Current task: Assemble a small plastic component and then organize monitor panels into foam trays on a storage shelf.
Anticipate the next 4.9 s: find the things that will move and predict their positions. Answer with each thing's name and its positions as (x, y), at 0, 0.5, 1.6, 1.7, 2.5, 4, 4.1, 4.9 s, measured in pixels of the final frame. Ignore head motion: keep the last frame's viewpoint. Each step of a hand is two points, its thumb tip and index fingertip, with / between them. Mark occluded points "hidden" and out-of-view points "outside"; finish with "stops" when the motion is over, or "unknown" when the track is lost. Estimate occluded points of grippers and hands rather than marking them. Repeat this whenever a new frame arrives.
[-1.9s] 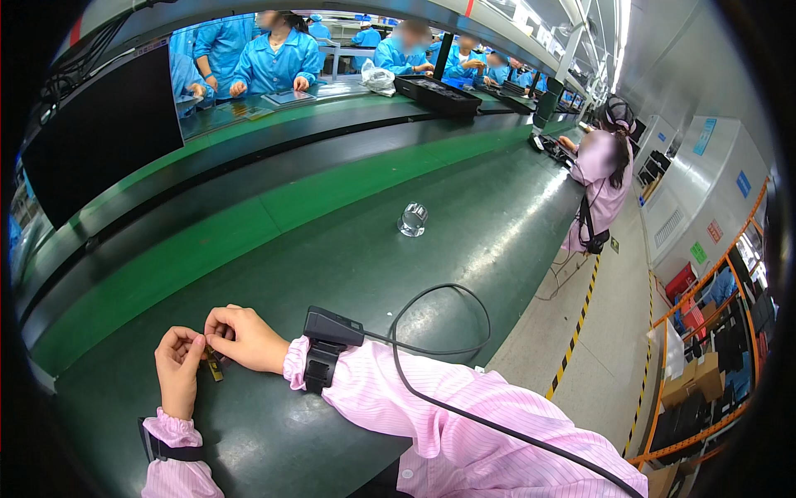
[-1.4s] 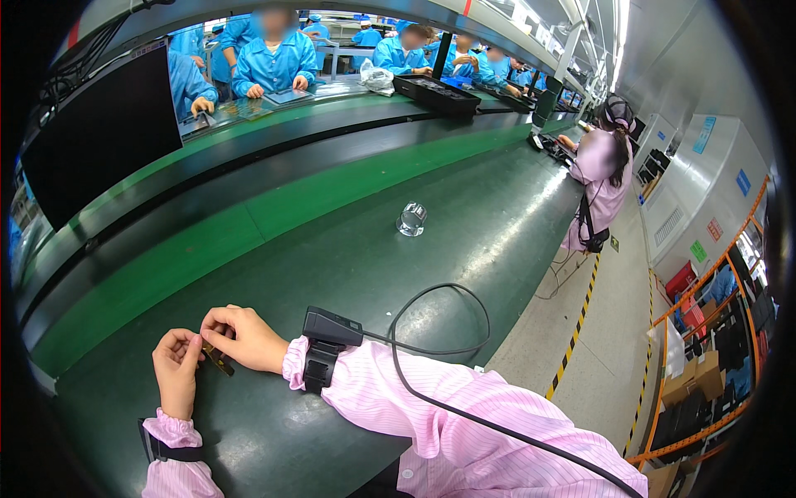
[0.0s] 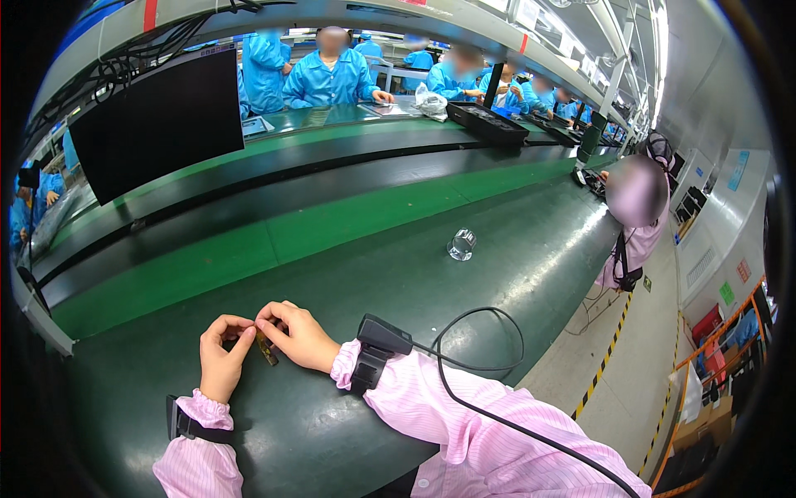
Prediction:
small yellow plastic film piece: (266, 349) (263, 352) (262, 353) (262, 352) (259, 351) (257, 355) (253, 356) (284, 336)
left hand: (251, 330)/(250, 328) (251, 330)/(248, 325) (251, 333)/(248, 321) (251, 332)/(248, 321) (252, 329)/(253, 325) (250, 338)/(245, 337) (249, 339)/(244, 338) (271, 316)/(264, 317)
right hand: (261, 323)/(263, 324) (259, 330)/(260, 323) (260, 332)/(259, 324) (260, 332)/(259, 325) (260, 331)/(261, 327) (254, 335)/(255, 331) (252, 337)/(253, 332) (279, 314)/(281, 313)

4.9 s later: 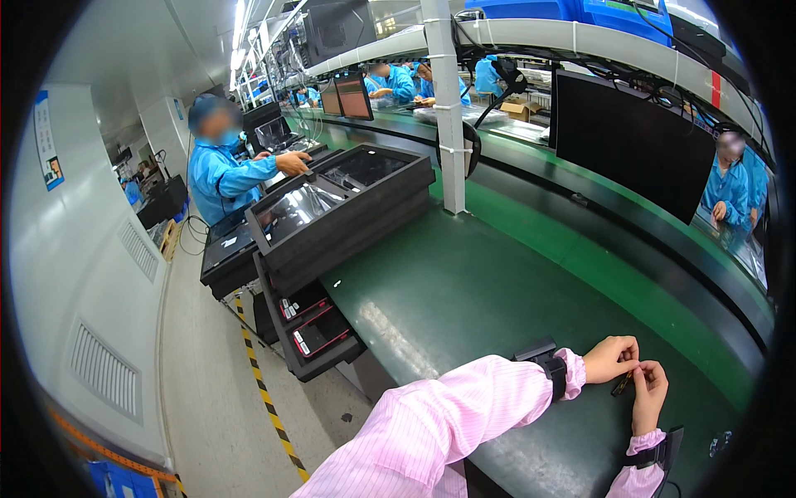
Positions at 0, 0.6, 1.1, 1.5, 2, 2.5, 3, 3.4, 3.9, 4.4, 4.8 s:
left hand: (634, 363)/(629, 358) (638, 365)/(634, 360) (639, 362)/(635, 357) (640, 361)/(637, 357) (648, 367)/(647, 358) (623, 370)/(621, 365) (624, 358)/(618, 357) (635, 358)/(635, 345) (315, 397)/(305, 386) (283, 416)/(279, 413) (325, 399)/(319, 396)
right hand: (637, 367)/(638, 367) (641, 367)/(639, 368) (645, 363)/(641, 365) (646, 364)/(642, 365) (653, 366)/(650, 363) (623, 372)/(626, 367) (626, 366)/(624, 360) (640, 367)/(638, 366) (663, 350)/(662, 344) (703, 289)/(706, 278) (397, 362)/(383, 319)

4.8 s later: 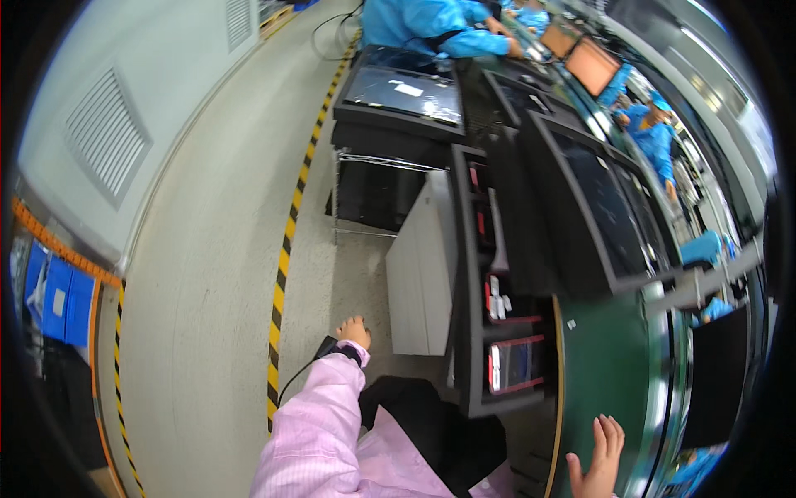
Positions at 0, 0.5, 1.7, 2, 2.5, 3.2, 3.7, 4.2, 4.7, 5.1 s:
flat black foam sheet: (372, 195) (372, 195) (333, 133) (260, 85) (269, 477) hidden hidden hidden hidden hidden
left hand: (368, 332)/(363, 322) (302, 325)/(299, 322) (318, 164)/(315, 173) (216, 123)/(215, 125) (236, 291)/(244, 305) outside (562, 489)/(571, 480) (561, 491)/(580, 470) outside outside
right hand: (577, 453)/(602, 418) outside (249, 401)/(272, 414) (181, 367)/(190, 380) outside unknown

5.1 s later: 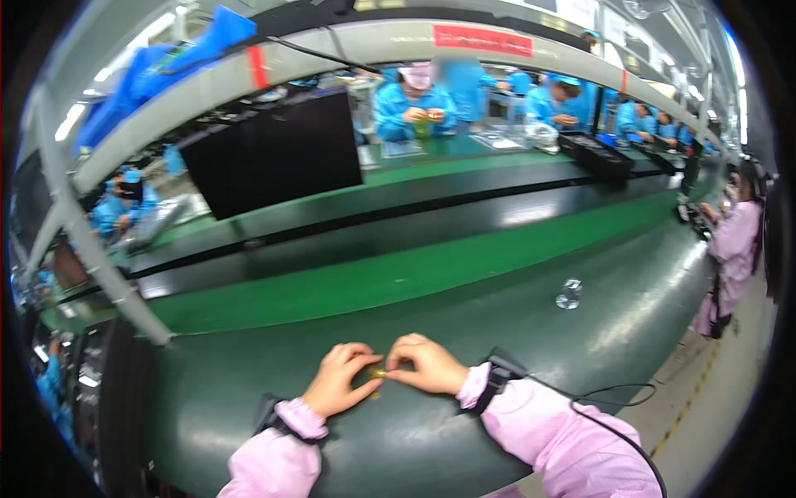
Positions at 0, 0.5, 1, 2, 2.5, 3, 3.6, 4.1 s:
left hand: (379, 382)/(377, 357) (366, 366)/(362, 357) (358, 365)/(362, 358) unknown
right hand: (392, 377)/(393, 366) (385, 362)/(390, 355) (380, 368)/(380, 363) (348, 343)/(355, 345) (349, 366)/(355, 358) (371, 365)/(375, 358) outside unknown

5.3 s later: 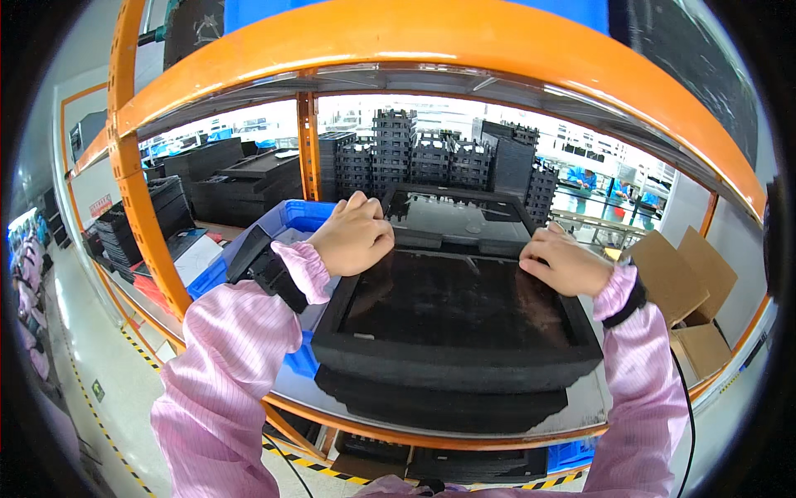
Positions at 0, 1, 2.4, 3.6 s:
left hand: (382, 240)/(385, 238) (409, 254)/(397, 254) (397, 255)/(384, 255) (393, 256)/(385, 255)
right hand: (523, 264)/(526, 263) (413, 197)/(413, 195) (485, 198)/(498, 209) (483, 236)/(472, 198)

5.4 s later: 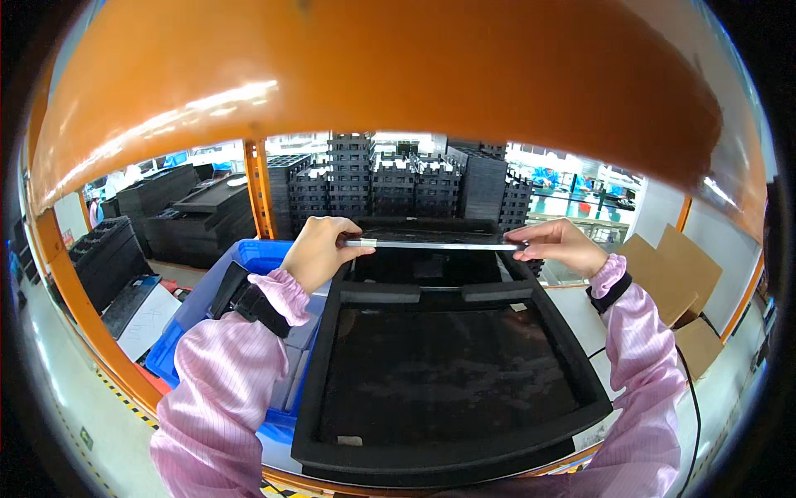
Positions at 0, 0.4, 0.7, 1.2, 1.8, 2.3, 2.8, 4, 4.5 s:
black monitor panel: (434, 240) (434, 240) (430, 242) (428, 253) (409, 324) hidden hidden hidden hidden
left hand: (369, 250)/(359, 235) (373, 270)/(362, 223) (376, 269)/(364, 227) (361, 250)/(358, 220) (320, 364)/(332, 338) unknown
right hand: (526, 253)/(512, 236) (523, 264)/(513, 240) (519, 271)/(509, 239) (517, 275)/(507, 252) (562, 307)/(550, 281) outside (527, 436)/(529, 429) (435, 438)/(442, 426) (448, 433)/(449, 425)

